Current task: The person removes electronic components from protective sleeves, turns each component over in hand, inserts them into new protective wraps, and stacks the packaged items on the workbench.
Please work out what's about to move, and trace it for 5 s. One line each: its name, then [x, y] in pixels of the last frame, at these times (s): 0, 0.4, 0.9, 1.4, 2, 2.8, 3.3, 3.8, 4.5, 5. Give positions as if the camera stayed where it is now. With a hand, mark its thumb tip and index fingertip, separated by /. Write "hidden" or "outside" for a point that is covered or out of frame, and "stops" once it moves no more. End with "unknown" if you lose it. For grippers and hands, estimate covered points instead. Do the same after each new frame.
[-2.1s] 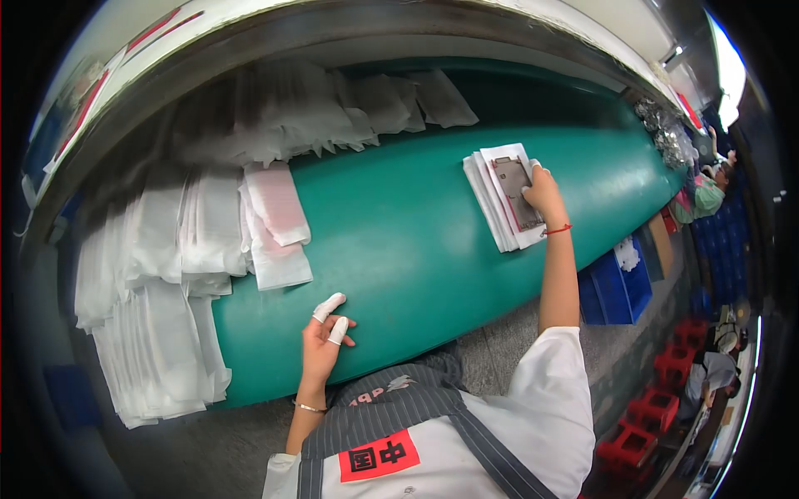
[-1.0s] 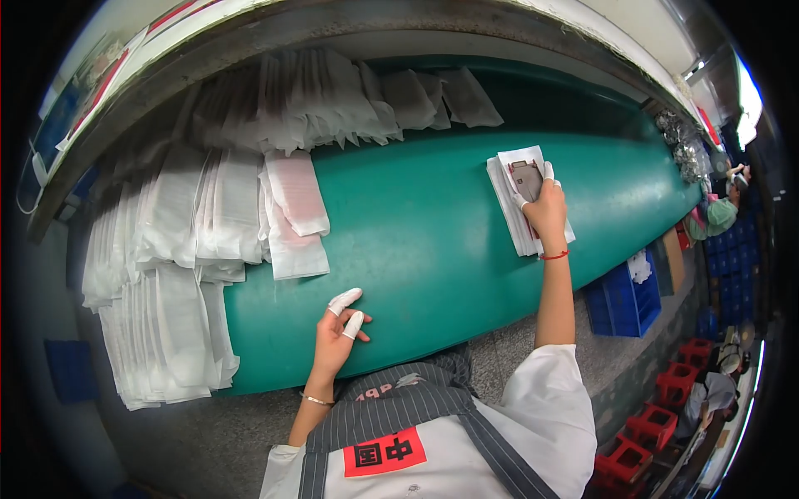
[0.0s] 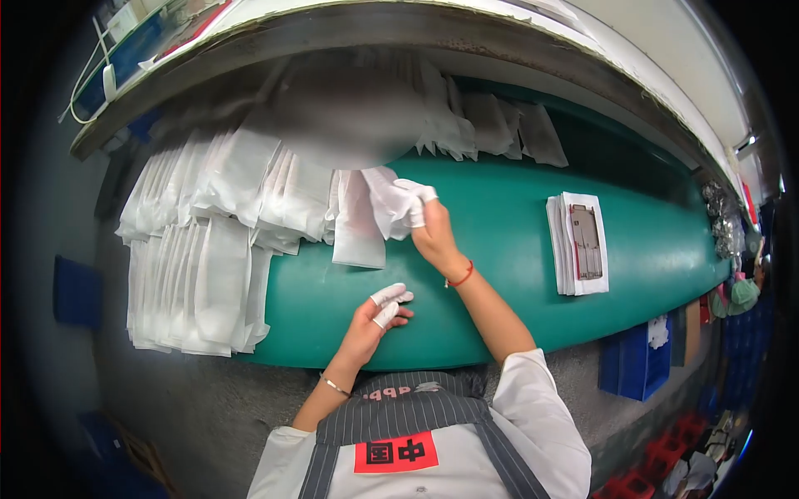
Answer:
red and grey plastic cover: [388, 197] [384, 252] [412, 284] [439, 291] [401, 278] [408, 282] [402, 280] [370, 279] [368, 282] [392, 287]
white protective sleeve: [391, 202] [388, 260] [291, 295] [388, 311] [388, 311] [388, 311] [388, 311] [413, 325] [428, 287] [432, 277]
left hand: [394, 303]/[403, 286] [382, 255]/[401, 228] [350, 305]/[312, 239] [407, 311]/[401, 273] [389, 294]/[381, 267] [397, 300]/[402, 276] [387, 296]/[394, 271] [331, 276]/[384, 270] [324, 280]/[384, 273] [360, 292]/[391, 283]
right hand: [409, 204]/[404, 191] [453, 304]/[439, 282] [462, 282]/[460, 257] [461, 246]/[457, 233] [427, 283]/[422, 274] [411, 303]/[407, 271] [418, 293]/[405, 278] [405, 308]/[407, 274] [444, 278]/[451, 263] [442, 275]/[461, 244]

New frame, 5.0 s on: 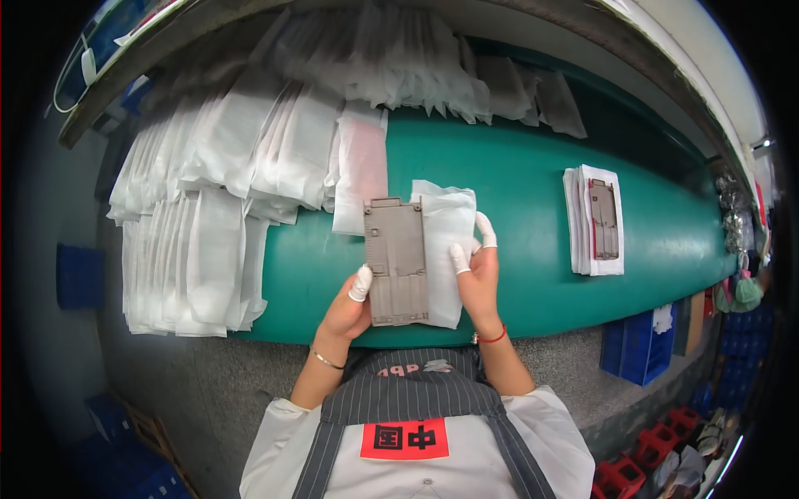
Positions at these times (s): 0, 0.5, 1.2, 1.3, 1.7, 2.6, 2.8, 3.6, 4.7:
red and grey plastic cover: [397, 262] [412, 265] [412, 266] [437, 262] [603, 220] stops
white protective sleeve: [443, 253] [425, 247] [418, 253] [441, 253] [606, 219] stops
red and grey plastic cover: [363, 162] [363, 162] [363, 162] [363, 162] [363, 162] [363, 162] [365, 158] [371, 271] [412, 189]
white protective sleeve: [361, 168] [361, 168] [361, 168] [361, 168] [361, 168] [361, 168] [365, 164] [316, 254] [394, 245]
left hand: [362, 267]/[396, 256] [388, 275]/[378, 239] [394, 277]/[390, 248] [404, 284]/[402, 249] unknown
right hand: [452, 248]/[475, 215] [435, 262]/[464, 214] [433, 276]/[461, 224] [463, 265]/[490, 216] [616, 217]/[626, 194] [411, 223]/[420, 188] [370, 224]/[365, 201] [415, 287]/[400, 253] [448, 178]/[437, 174]

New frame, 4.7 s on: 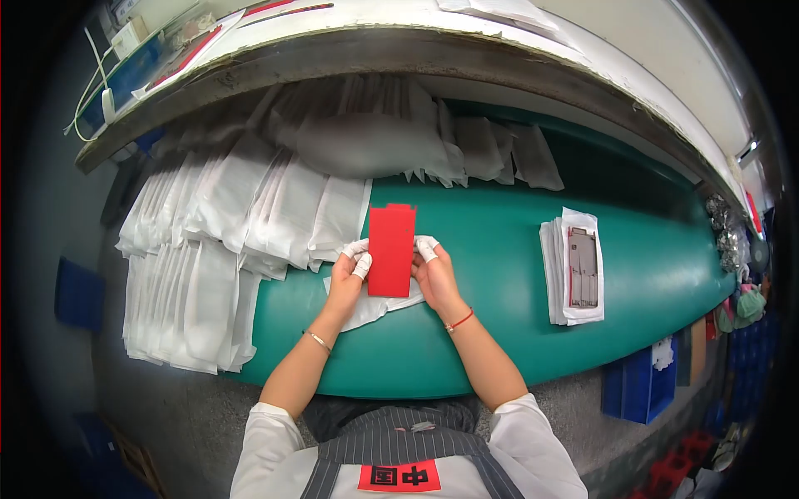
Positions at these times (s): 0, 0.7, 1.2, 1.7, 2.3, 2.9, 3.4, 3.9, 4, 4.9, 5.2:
red and grey plastic cover: [391, 251] [389, 251] [369, 269] [369, 275] [373, 278] [391, 253] [387, 254] [392, 261] [378, 251] [188, 51] [182, 52]
white protective sleeve: [372, 303] [372, 303] [372, 303] [433, 293] [388, 264] [392, 251] [385, 248] [390, 256] [378, 242] [195, 53] [188, 54]
left hand: [369, 256]/[372, 244] [365, 253]/[369, 241] [333, 244]/[387, 247] [328, 250]/[387, 250] [343, 251]/[376, 249] [359, 256]/[365, 242] [364, 266]/[362, 242] [376, 276]/[366, 238] [357, 263]/[347, 218] [156, 61]/[154, 53] [282, 150]/[286, 134]
right hand: [420, 241]/[411, 237] [414, 245]/[407, 245] [411, 258]/[403, 241] [426, 272]/[432, 259] [407, 256]/[417, 234] [410, 258]/[429, 222] [408, 263]/[422, 227] [402, 262]/[409, 235] [404, 264]/[406, 236] [411, 249]/[411, 229] [400, 256]/[403, 234]

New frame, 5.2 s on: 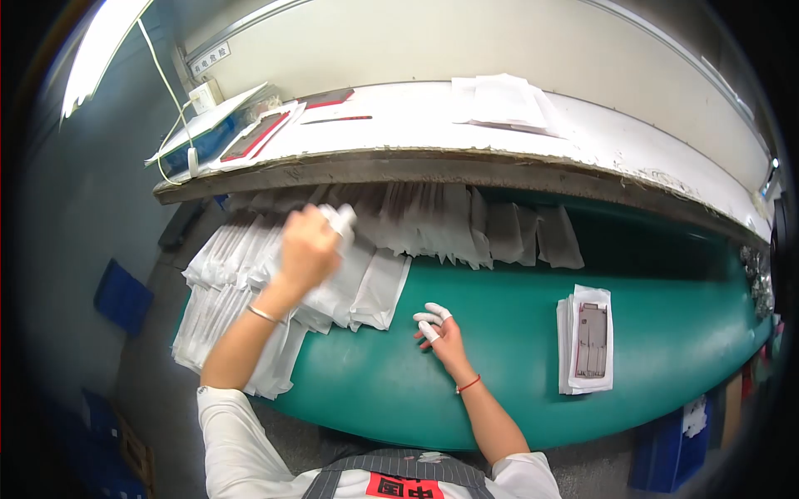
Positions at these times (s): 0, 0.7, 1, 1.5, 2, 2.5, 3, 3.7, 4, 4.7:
red and grey plastic cover: hidden [425, 326] [382, 306] [422, 304] [438, 334] [425, 324] [414, 315] [412, 313] [416, 314] [426, 325]
white protective sleeve: [381, 289] [423, 330] [383, 313] [321, 274] [398, 348] [417, 351] stops
left hand: [333, 235]/[336, 223] [413, 337]/[407, 318] [393, 305]/[395, 290] [322, 276]/[313, 262] [407, 329]/[411, 311] [408, 330]/[412, 320] [396, 317]/[401, 309] [392, 317]/[399, 305] [396, 320]/[403, 308] [407, 327]/[416, 318]
right hand: [423, 325]/[428, 307] [434, 319]/[435, 304] [426, 323]/[431, 307] [456, 315]/[459, 295] [462, 307]/[462, 302] [450, 308]/[446, 301] [437, 317]/[435, 314] [414, 333]/[425, 312] [404, 339]/[438, 303] [419, 340]/[463, 289]

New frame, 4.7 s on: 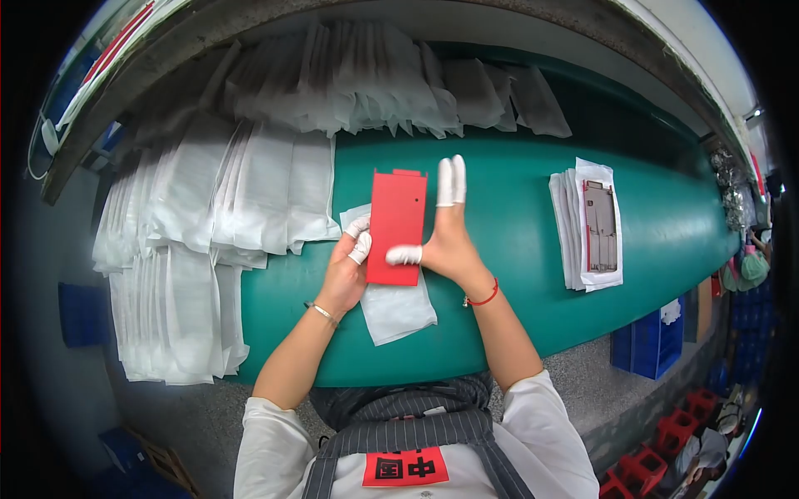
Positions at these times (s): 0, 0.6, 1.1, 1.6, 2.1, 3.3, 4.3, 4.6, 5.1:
red and grey plastic cover: [396, 228] [409, 250] [407, 253] [396, 232] [411, 248] [407, 239] [393, 223] [376, 214] [377, 217]
left hand: [369, 236]/[378, 219] [379, 244]/[394, 233] [378, 246]/[393, 236] [365, 234]/[378, 221] [375, 241]/[390, 230] [374, 240]/[383, 223] [367, 235]/[374, 218] [348, 227]/[355, 209] [348, 226]/[356, 210]
right hand: [391, 252]/[442, 169] [425, 205]/[447, 205] [408, 221]/[441, 209] [392, 259]/[430, 179] [430, 201]/[453, 204] [436, 198]/[447, 180] [456, 185]/[436, 187] [406, 215]/[394, 211] [407, 214]/[395, 212]

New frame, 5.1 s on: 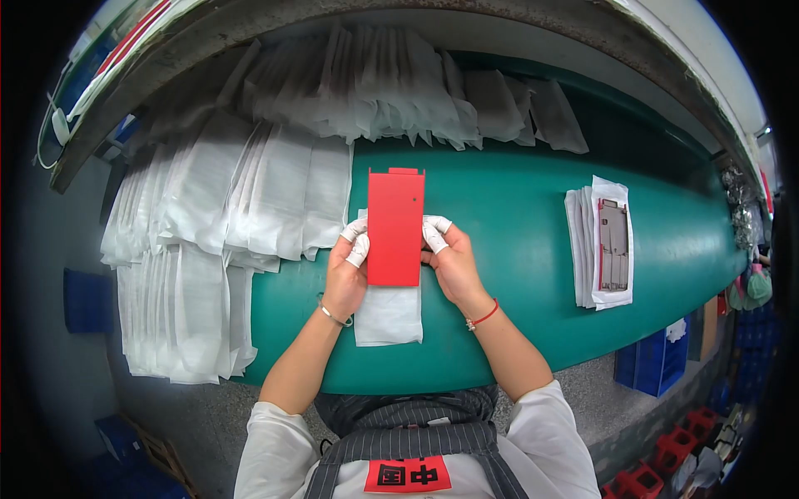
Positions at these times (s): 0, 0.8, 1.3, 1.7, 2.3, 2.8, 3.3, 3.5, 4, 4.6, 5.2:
red and grey plastic cover: [395, 228] [415, 241] [402, 238] [396, 246] [407, 238] [361, 242] [356, 246] [357, 248] [358, 250] [380, 255] [399, 247]
white protective sleeve: [388, 297] [388, 297] [388, 297] [388, 297] [388, 297] [505, 231] [405, 281] [416, 277] [415, 279] [419, 259] [419, 268]
left hand: [365, 236]/[374, 220] [385, 250]/[393, 233] [381, 249]/[385, 230] [378, 253]/[390, 234] [385, 245]/[389, 225] [317, 228]/[385, 215] [308, 233]/[385, 219] [307, 235]/[387, 220] [305, 243]/[384, 219] [329, 254]/[402, 237] [373, 241]/[394, 242]
right hand: [425, 227]/[412, 223] [438, 222]/[444, 219] [403, 244]/[422, 208] [400, 251]/[396, 217] [430, 229]/[418, 213] [512, 221]/[524, 206] [409, 254]/[410, 231] [418, 251]/[434, 227] [417, 254]/[431, 235] [431, 229]/[441, 217] [423, 231]/[435, 205]

